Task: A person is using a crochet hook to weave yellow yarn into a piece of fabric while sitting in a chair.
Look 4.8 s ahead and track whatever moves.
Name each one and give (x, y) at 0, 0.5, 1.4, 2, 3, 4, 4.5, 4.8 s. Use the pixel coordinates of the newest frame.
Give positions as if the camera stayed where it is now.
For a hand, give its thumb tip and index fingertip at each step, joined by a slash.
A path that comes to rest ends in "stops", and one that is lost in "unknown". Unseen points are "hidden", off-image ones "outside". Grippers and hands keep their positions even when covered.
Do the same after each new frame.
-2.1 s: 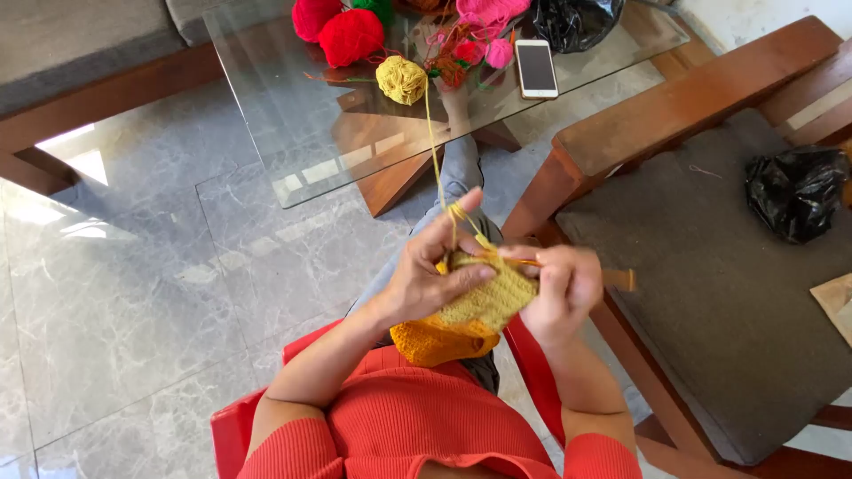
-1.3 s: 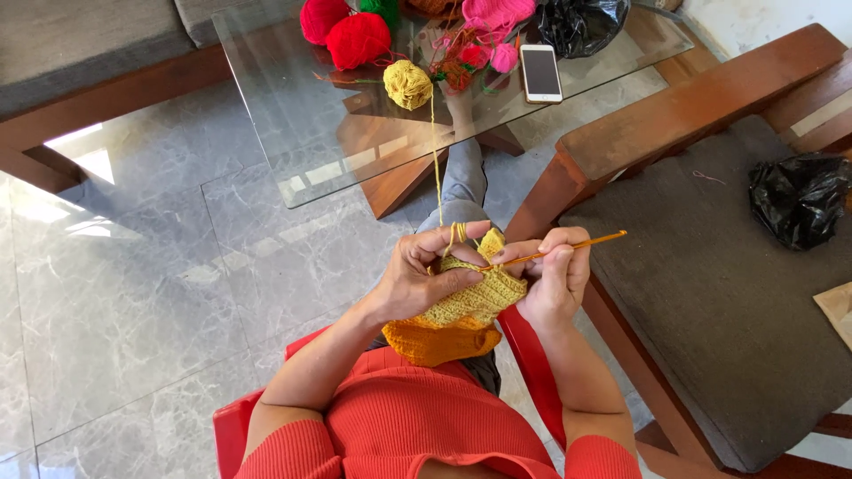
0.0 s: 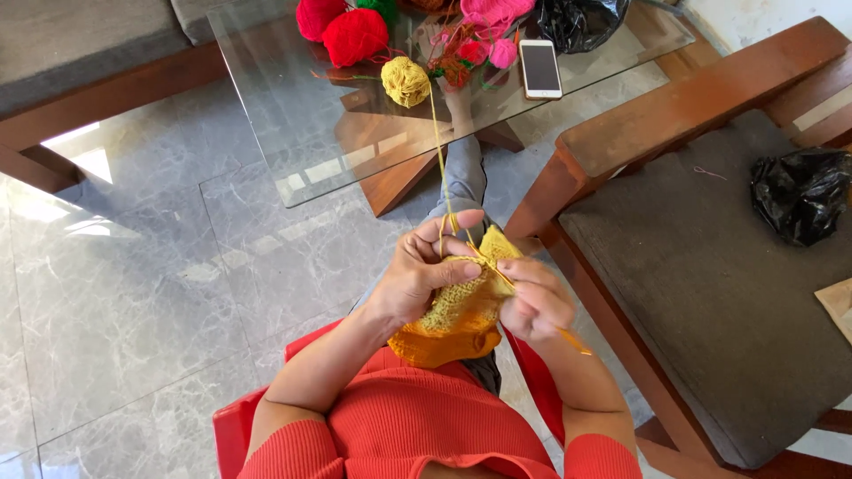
orange crochet hook: (527, 295) (567, 284) (510, 277) (550, 287) (539, 254) (544, 253) (559, 260) (559, 277)
left hand: (480, 272)/(474, 219) (480, 279)/(478, 235) (494, 265)/(476, 204) (477, 259)/(474, 226) (470, 265)/(465, 198) (493, 282)/(442, 175) (485, 292)/(445, 177) (476, 284)/(459, 181)
right hand: (523, 317)/(514, 295) (584, 280)/(558, 284) (494, 273)/(498, 265) (551, 281)/(533, 280) (551, 249)/(531, 253) (565, 245)/(548, 249) (577, 256)/(560, 254) (575, 277)/(559, 273)

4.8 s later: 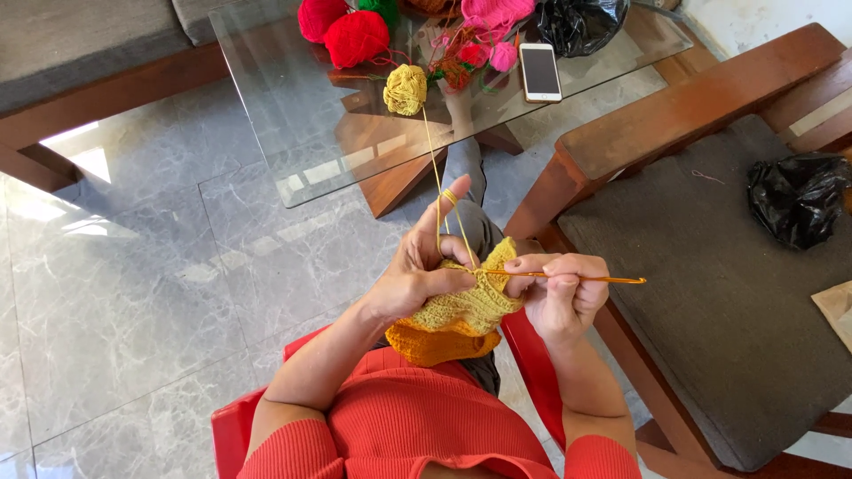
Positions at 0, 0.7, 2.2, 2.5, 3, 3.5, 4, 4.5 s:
orange crochet hook: (559, 277) (505, 263) (548, 260) (522, 268) (529, 257) (527, 247) (508, 275) (526, 253)
left hand: (476, 284)/(459, 181) (497, 273)/(453, 185) (471, 279)/(478, 208) (494, 279)/(480, 201) (491, 282)/(482, 206) (487, 276)/(482, 208) (485, 267)/(463, 191) (477, 263)/(456, 191)
right hand: (575, 277)/(559, 273) (503, 274)/(502, 265) (571, 257)/(555, 254) (527, 267)/(514, 260) (539, 251)/(530, 252) (547, 237)/(530, 239) (495, 282)/(494, 270) (544, 247)/(526, 246)

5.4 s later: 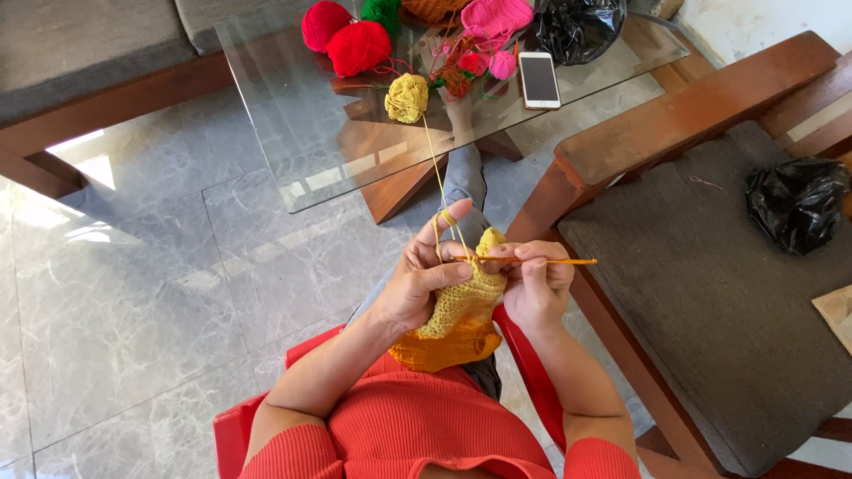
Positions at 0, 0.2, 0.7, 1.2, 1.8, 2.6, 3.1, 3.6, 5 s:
orange crochet hook: (524, 259) (527, 260) (514, 270) (476, 279) (428, 343) (428, 348) (383, 332) (385, 335) (386, 365)
yellow and orange crocheted fabric: (453, 313) (452, 313) (455, 317) (441, 330) (374, 366) (360, 376) (359, 353) (359, 365) (360, 356)
left hand: (471, 270)/(460, 206) (467, 269)/(454, 202) (481, 273)/(462, 203) (454, 287)/(413, 207) (375, 348)/(359, 265) (338, 363)/(386, 294) (361, 322)/(329, 252) (371, 345)/(338, 275) (358, 320)/(338, 274)
right hand: (541, 258)/(523, 255) (544, 258)/(526, 254) (519, 272)/(504, 260) (485, 279)/(475, 270) (437, 349)/(421, 334) (441, 355)/(426, 343) (370, 336)/(370, 325) (369, 333)/(366, 318) (371, 344)/(364, 340)

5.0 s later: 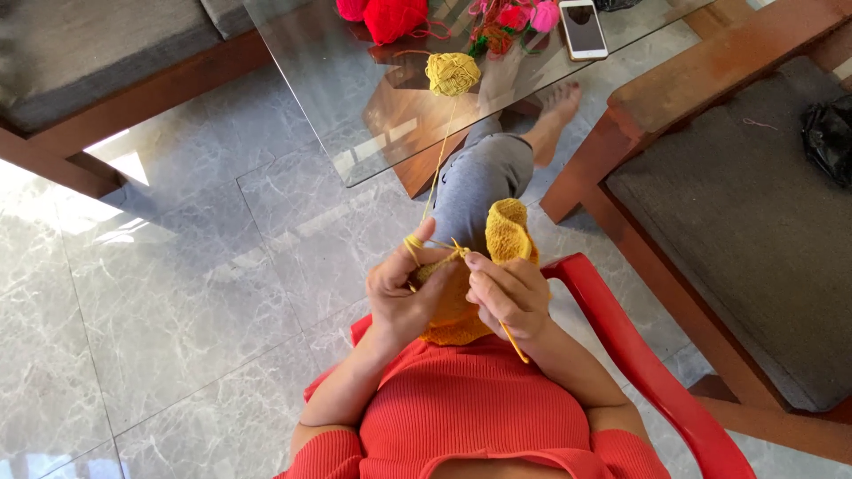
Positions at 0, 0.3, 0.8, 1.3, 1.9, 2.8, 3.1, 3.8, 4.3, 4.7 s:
orange crochet hook: (490, 301) (523, 292) (508, 263) (505, 250) (533, 270) (581, 236) (579, 236) (575, 242) (598, 232) (681, 193)
yellow and orange crocheted fabric: (463, 295) (466, 297) (461, 297) (465, 297) (460, 303) (471, 278) (472, 277) (476, 282) (489, 286) (537, 264)
left hand: (455, 264)/(435, 220) (456, 274)/(444, 227) (451, 270)/(440, 233) (457, 270)/(446, 227) (426, 275)/(421, 274) outside outside/(445, 475) outside (490, 286)/(521, 205) (416, 210)/(422, 215)
right hand: (472, 284)/(467, 279) (512, 290)/(498, 280) (515, 261)/(500, 260) (501, 246)/(485, 250) (515, 268)/(500, 272) (583, 230)/(566, 235) (585, 234)/(566, 234) (580, 236)/(560, 238) (589, 229)/(567, 229) (650, 192)/(630, 196)

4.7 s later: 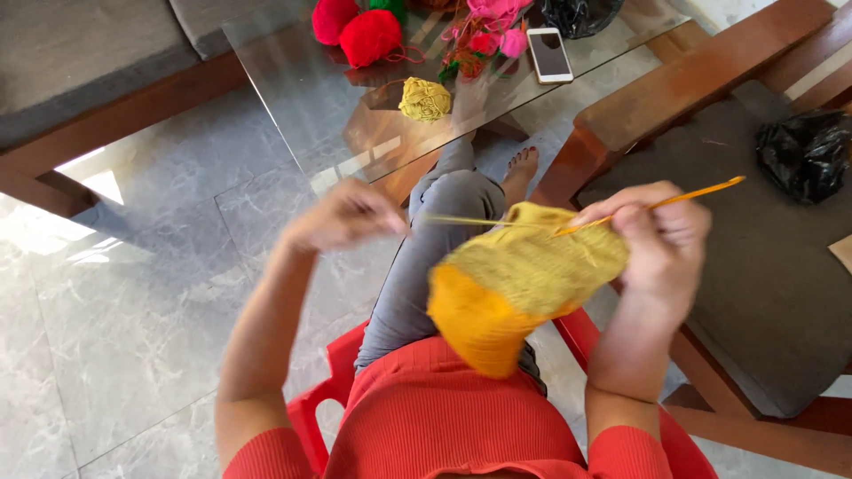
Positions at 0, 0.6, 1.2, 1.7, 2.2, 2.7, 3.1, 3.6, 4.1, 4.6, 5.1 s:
orange crochet hook: (647, 208) (729, 218) (734, 245) (765, 252) (695, 230) outside (596, 192) (547, 200) (559, 236) (530, 256) (498, 280)
yellow and orange crocheted fabric: (516, 277) (594, 268) (592, 280) (597, 280) (593, 289) (688, 353) (506, 271) (482, 273) (489, 292) (484, 297) (468, 299)
yellow yarn ball: (425, 100) (425, 100) outside (455, 32) stops
left hand: (398, 226)/(405, 230) (273, 87)/(276, 79) (372, 10)/(363, 9) unknown
right hand: (619, 207)/(601, 211) (742, 201)/(726, 213) (741, 237)/(722, 242) (733, 245)/(725, 246) (663, 220)/(638, 222) (844, 311)/(795, 284) (562, 197)/(548, 197) (532, 196)/(516, 201) (543, 234)/(527, 240) (523, 257)/(505, 259) (487, 275)/(482, 267)

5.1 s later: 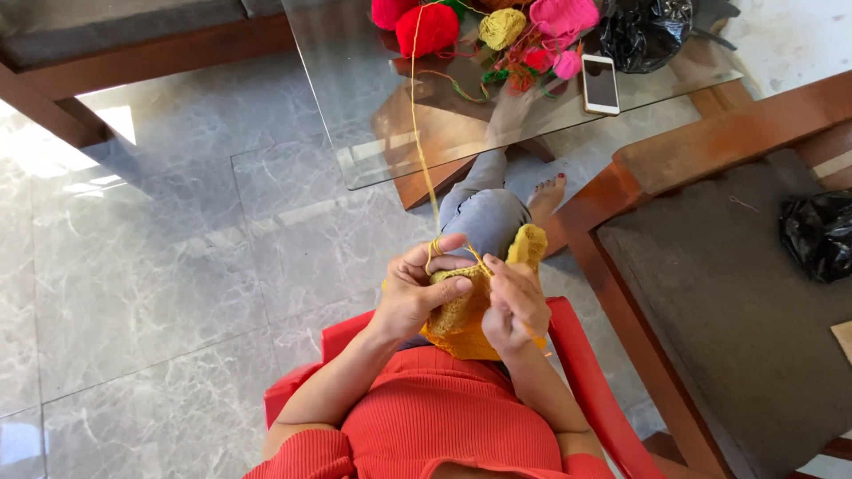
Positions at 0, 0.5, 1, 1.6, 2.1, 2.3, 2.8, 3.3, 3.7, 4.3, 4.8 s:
orange crochet hook: (503, 293) (502, 297) (520, 275) (516, 282) (532, 286) (534, 305) (526, 335) (534, 295) (523, 294) (520, 309) (496, 309)
yellow and orange crocheted fabric: (469, 306) (463, 311) (466, 310) (463, 311) (465, 313) (464, 316) stops
left hand: (469, 285)/(459, 237) (473, 279)/(457, 236) (476, 293)/(466, 256) (471, 295)/(462, 256) (466, 307)/(465, 262) (463, 306)/(465, 262) (451, 312)/(459, 278) (456, 311)/(457, 283) (465, 308)/(460, 278) (471, 307)/(455, 249) (473, 306)/(432, 222)
right hand: (493, 285)/(489, 276) (494, 280)/(489, 272) (533, 272)/(513, 272) (527, 278)/(507, 278) (540, 287)/(522, 284) (537, 304)/(524, 296) (518, 327)/(513, 310) (544, 295)/(526, 298) (526, 293)/(508, 292) (496, 300)/(490, 290) (480, 301)/(474, 299)

